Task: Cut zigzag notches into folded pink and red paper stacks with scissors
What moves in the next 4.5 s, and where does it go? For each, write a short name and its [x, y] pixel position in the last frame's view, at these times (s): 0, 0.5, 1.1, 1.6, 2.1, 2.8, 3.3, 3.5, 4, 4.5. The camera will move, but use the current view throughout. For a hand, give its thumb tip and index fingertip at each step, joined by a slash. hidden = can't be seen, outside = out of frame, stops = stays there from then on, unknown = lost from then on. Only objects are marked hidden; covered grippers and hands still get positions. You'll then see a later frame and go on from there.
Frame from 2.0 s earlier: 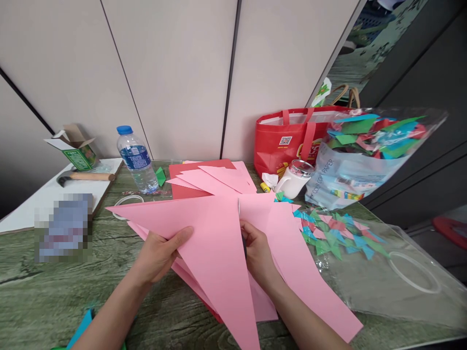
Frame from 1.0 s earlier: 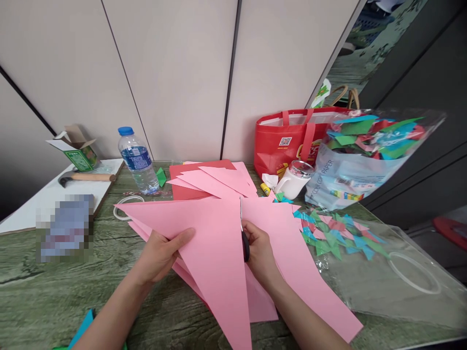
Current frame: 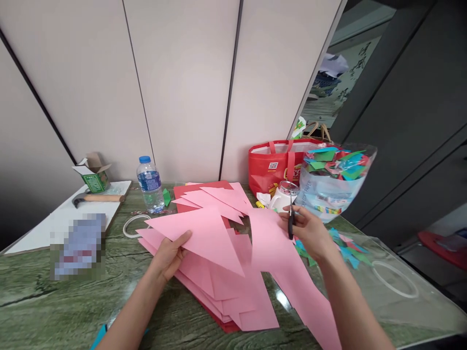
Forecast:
black-handled scissors: [291, 214] [253, 239] [256, 197] [207, 279] [221, 266] [248, 236] [250, 235] [239, 249] [240, 258] [244, 246]
folded pink paper triangle: [203, 234] [208, 236] [227, 195] [243, 196] stops
pink paper strip: [277, 251] [295, 273] stops
folded pink paper sheet: [219, 275] [219, 275] [219, 275] [204, 246] [199, 247] [201, 220] [181, 205] [182, 206] [192, 216] [185, 209]
left hand: [192, 232]/[190, 224] [197, 233]/[194, 226] [180, 233]/[176, 221] [175, 231]/[162, 216] [181, 227]/[157, 221] [187, 225]/[186, 225] [191, 225]/[189, 223] [194, 228]/[191, 223] [215, 246]/[211, 243] [206, 236]/[198, 231]
right hand: [278, 223]/[283, 211] [245, 244]/[249, 239] [250, 199]/[253, 197] [202, 304]/[203, 275] [215, 276]/[217, 268] [236, 237]/[244, 231] [239, 232]/[243, 230] [219, 252]/[230, 243] [226, 248]/[239, 243] [230, 244]/[241, 238]

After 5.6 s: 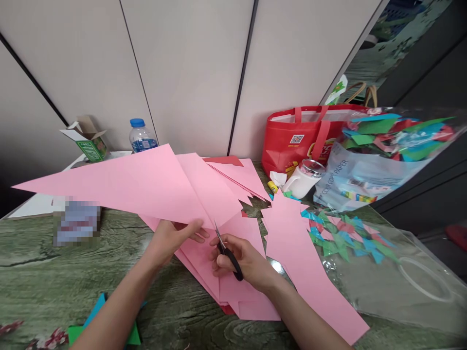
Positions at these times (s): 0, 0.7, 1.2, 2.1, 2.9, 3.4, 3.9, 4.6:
folded pink paper sheet: [157, 190] [192, 209] stops
left hand: [205, 221]/[205, 228] [212, 230]/[211, 232] [213, 232]/[212, 235] stops
right hand: [217, 258]/[212, 247] [216, 264]/[210, 254] [214, 266]/[210, 255] [214, 268]/[210, 255] [213, 275]/[211, 257] [213, 274]/[210, 256] [213, 273]/[210, 257] [210, 270]/[208, 257]

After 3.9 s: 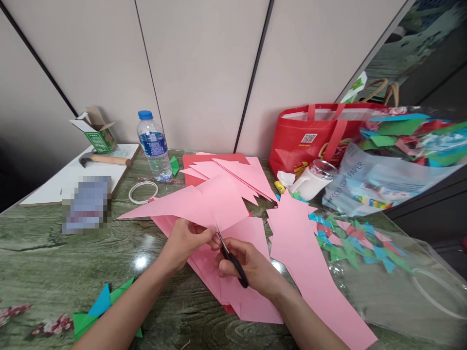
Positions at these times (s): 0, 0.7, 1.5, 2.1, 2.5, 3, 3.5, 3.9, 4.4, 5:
folded pink paper sheet: [197, 205] [197, 205] [200, 202] [200, 201] [200, 201] [199, 202] [200, 200] [183, 183] [177, 185] [177, 186]
left hand: [219, 230]/[218, 234] [219, 229]/[218, 234] [217, 226]/[216, 230] [217, 225]/[216, 230] [217, 225]/[216, 229] [217, 224]/[216, 229] [212, 218]/[210, 219] [206, 217]/[203, 210] [213, 225]/[209, 235] [213, 225]/[210, 223]

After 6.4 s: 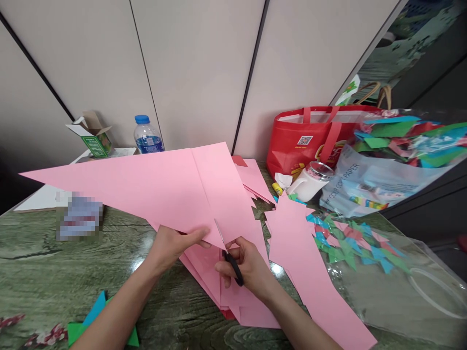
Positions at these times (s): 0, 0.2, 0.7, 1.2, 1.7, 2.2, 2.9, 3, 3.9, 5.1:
folded pink paper sheet: [175, 189] [173, 187] [177, 189] [185, 194] [184, 194] [184, 194] [196, 194] [196, 193] [193, 195] [193, 198]
left hand: [209, 228]/[202, 220] [208, 226]/[201, 226] [210, 229]/[204, 224] [216, 237]/[210, 237] [215, 237]/[210, 233] [214, 236]/[211, 230] [202, 218]/[203, 220] [197, 212]/[198, 212] [208, 225]/[201, 218] [206, 227]/[203, 222]
right hand: [213, 267]/[227, 253] [217, 266]/[232, 255] [219, 265]/[216, 240] [217, 271]/[220, 256] [215, 266]/[218, 255] [213, 261]/[218, 257] [215, 259]/[220, 258] [215, 260]/[220, 259] [216, 260]/[218, 248] [219, 260]/[218, 252]

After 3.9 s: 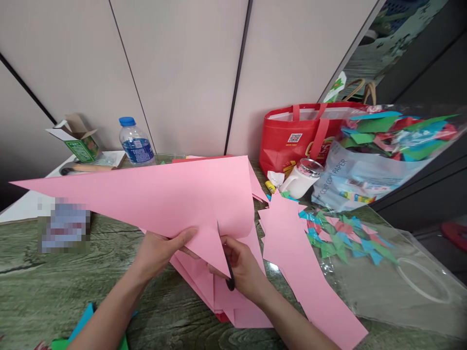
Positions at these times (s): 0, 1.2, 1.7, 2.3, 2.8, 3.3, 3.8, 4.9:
black-handled scissors: [227, 259] [225, 255] [226, 257] [226, 248] [226, 246] [227, 248] [228, 249] [229, 239]
folded pink paper sheet: [182, 199] [183, 202] [182, 202] [189, 207] [190, 208] [188, 208] [189, 210] [194, 215]
left hand: [198, 229]/[192, 222] [197, 231]/[194, 226] [198, 232]/[196, 225] [200, 235]/[199, 226] [201, 236]/[200, 228] [200, 237]/[199, 227] [191, 222]/[187, 204] [197, 228]/[196, 215]
right hand: [207, 265]/[210, 252] [211, 264]/[210, 257] [207, 266]/[211, 259] [209, 263]/[210, 243] [207, 264]/[210, 248] [211, 261]/[211, 252] [212, 260]/[214, 252] [212, 257]/[214, 245]

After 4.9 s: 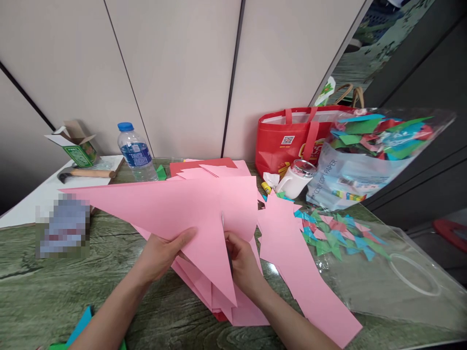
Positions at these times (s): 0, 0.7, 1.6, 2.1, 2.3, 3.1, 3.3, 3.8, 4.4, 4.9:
black-handled scissors: [225, 238] [225, 236] [233, 242] [231, 240] [231, 242] [232, 231] [235, 236] stops
folded pink paper sheet: [191, 216] [192, 215] [202, 222] [200, 223] [200, 223] [200, 224] [204, 229] stops
left hand: [194, 228]/[193, 217] [194, 229]/[193, 216] [185, 224]/[188, 210] [192, 227]/[190, 215] [192, 227]/[188, 213] [193, 228]/[190, 214] [195, 231]/[194, 220] [198, 232]/[196, 226] stops
right hand: [209, 256]/[211, 245] [209, 255]/[210, 241] [215, 254]/[217, 237] [216, 251]/[216, 238] [215, 252]/[216, 238] [220, 251]/[218, 237] [228, 248]/[226, 226] [223, 249]/[222, 229] [222, 249]/[222, 233] [223, 246]/[223, 237]

